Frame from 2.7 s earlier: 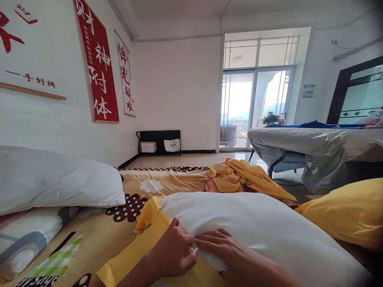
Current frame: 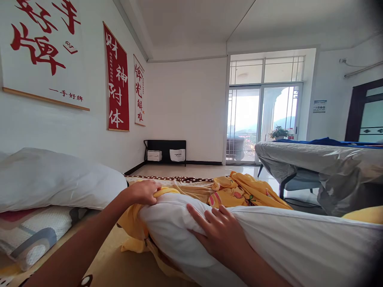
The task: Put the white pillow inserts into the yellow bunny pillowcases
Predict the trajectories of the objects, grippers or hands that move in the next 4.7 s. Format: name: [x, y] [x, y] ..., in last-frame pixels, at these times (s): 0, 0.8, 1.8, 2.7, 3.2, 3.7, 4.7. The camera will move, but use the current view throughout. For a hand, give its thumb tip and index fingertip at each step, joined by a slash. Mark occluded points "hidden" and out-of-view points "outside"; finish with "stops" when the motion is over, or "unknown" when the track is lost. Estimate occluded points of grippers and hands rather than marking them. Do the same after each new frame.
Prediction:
white pillow insert: [263, 243] [282, 239] [282, 244] [266, 236] [262, 231] [259, 232] [232, 255]
yellow bunny pillowcase: [139, 219] [161, 192] [148, 196] [158, 191] [156, 199] [166, 194] [142, 256]
left hand: [154, 199]/[158, 195] [189, 191]/[191, 190] [195, 188]/[193, 187] [185, 194]/[187, 192] [188, 208]/[192, 212] [155, 217]/[158, 214] [131, 255]/[132, 239]
right hand: [191, 227]/[189, 206] [197, 196]/[197, 197] [213, 215]/[219, 218] [213, 194]/[217, 186] [207, 191]/[201, 184] [221, 197]/[210, 187] [198, 243]/[194, 225]

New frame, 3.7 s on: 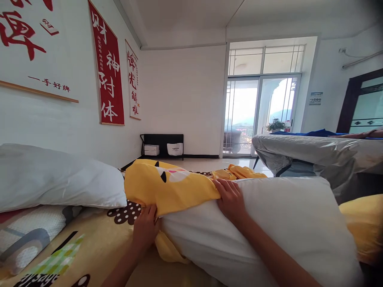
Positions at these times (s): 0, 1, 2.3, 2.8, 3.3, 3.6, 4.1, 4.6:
white pillow insert: [263, 227] [235, 249] [237, 234] [229, 239] [229, 240] [232, 239] [227, 221] [224, 241]
yellow bunny pillowcase: [165, 190] [141, 254] [137, 252] [126, 253] [121, 249] [120, 253] [127, 250] [124, 251]
left hand: [153, 214]/[157, 211] [130, 255]/[130, 237] [97, 284]/outside outside outside/[156, 281] [167, 285]/[164, 286] [205, 265]/[202, 268] [197, 283]/[186, 285]
right hand: [222, 191]/[212, 181] [199, 239]/[194, 220] [209, 236]/[198, 234] [182, 241]/[181, 242] [188, 245]/[184, 243] [188, 242]/[185, 244] [183, 230]/[175, 228] [241, 277]/[217, 254]

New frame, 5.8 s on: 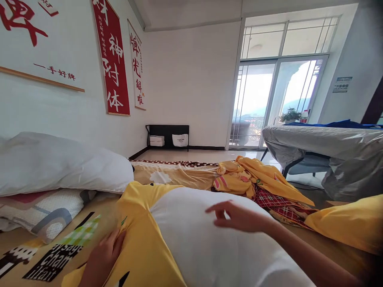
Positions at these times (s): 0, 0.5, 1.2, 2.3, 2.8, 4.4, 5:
white pillow insert: [221, 243] [216, 230] [268, 235] [263, 225] [263, 235] [220, 251] [192, 256]
yellow bunny pillowcase: [138, 239] [131, 226] [138, 190] [145, 187] [146, 185] [214, 185] [191, 188]
left hand: [125, 231]/[124, 238] [103, 238]/[102, 244] [154, 209]/[157, 197] [204, 183]/[207, 182] [198, 188]/[198, 188] [173, 205]/[170, 210] [156, 208]/[158, 209]
right hand: [216, 222]/[206, 216] [205, 184]/[210, 188] [221, 223]/[218, 212] [210, 192]/[209, 197] [225, 195]/[222, 179] outside/[202, 285] outside/[157, 286]

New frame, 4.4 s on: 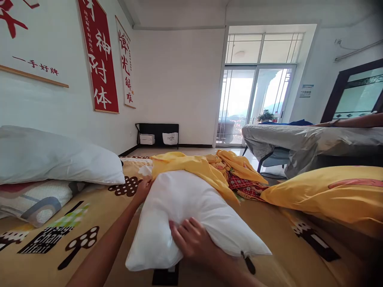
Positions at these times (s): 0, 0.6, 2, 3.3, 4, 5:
white pillow insert: [189, 211] [169, 220] [172, 191] [169, 240] [167, 236] [167, 236]
yellow bunny pillowcase: [189, 167] [172, 173] [177, 170] [166, 176] [169, 176] [174, 181]
left hand: [155, 184]/[153, 189] [142, 191]/[144, 193] [147, 194]/[148, 195] [123, 245]/[135, 218] [164, 188]/[175, 181] [145, 190]/[141, 195]
right hand: [177, 238]/[170, 227] [144, 252]/[140, 240] [195, 178]/[195, 180] [183, 168]/[180, 170] [166, 186]/[156, 188] [221, 184]/[214, 180]

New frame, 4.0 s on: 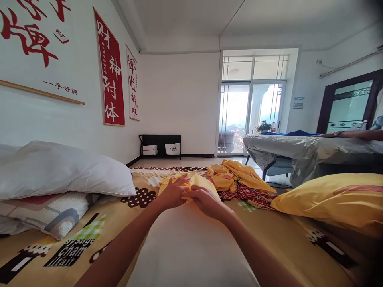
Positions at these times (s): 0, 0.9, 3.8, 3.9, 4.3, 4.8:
white pillow insert: [191, 243] [191, 243] outside outside [196, 191] [199, 243]
yellow bunny pillowcase: [190, 185] [194, 190] [192, 230] [192, 230] [198, 159] [192, 201]
left hand: [185, 196]/[194, 190] [167, 199]/[164, 204] outside outside [166, 170]/[171, 171] [175, 240]/[177, 231]
right hand: [191, 194]/[181, 196] [238, 193]/[230, 189] outside outside [228, 179]/[223, 181] [217, 237]/[221, 230]

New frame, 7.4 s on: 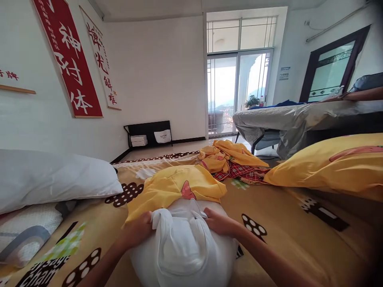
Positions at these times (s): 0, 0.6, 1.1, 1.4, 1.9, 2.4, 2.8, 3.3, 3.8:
white pillow insert: [184, 243] [185, 243] [181, 258] [181, 259] [171, 244] [175, 236] [178, 242] [179, 243] [185, 239]
yellow bunny pillowcase: [178, 187] [164, 188] stops
left hand: [157, 221]/[156, 229] [169, 201]/[173, 204] [195, 204]/[180, 218] [192, 208]/[183, 219] [181, 195]/[173, 203] [188, 195]/[184, 203] [190, 203]/[184, 211] [192, 201]/[188, 209] [191, 198]/[185, 203]
right hand: [195, 219]/[208, 222] [202, 204]/[212, 212] [202, 214]/[212, 217] [197, 213]/[209, 221] [188, 234]/[189, 209] [168, 244]/[179, 238] [182, 246]/[178, 245] [167, 250]/[177, 236] [172, 231]/[171, 208]

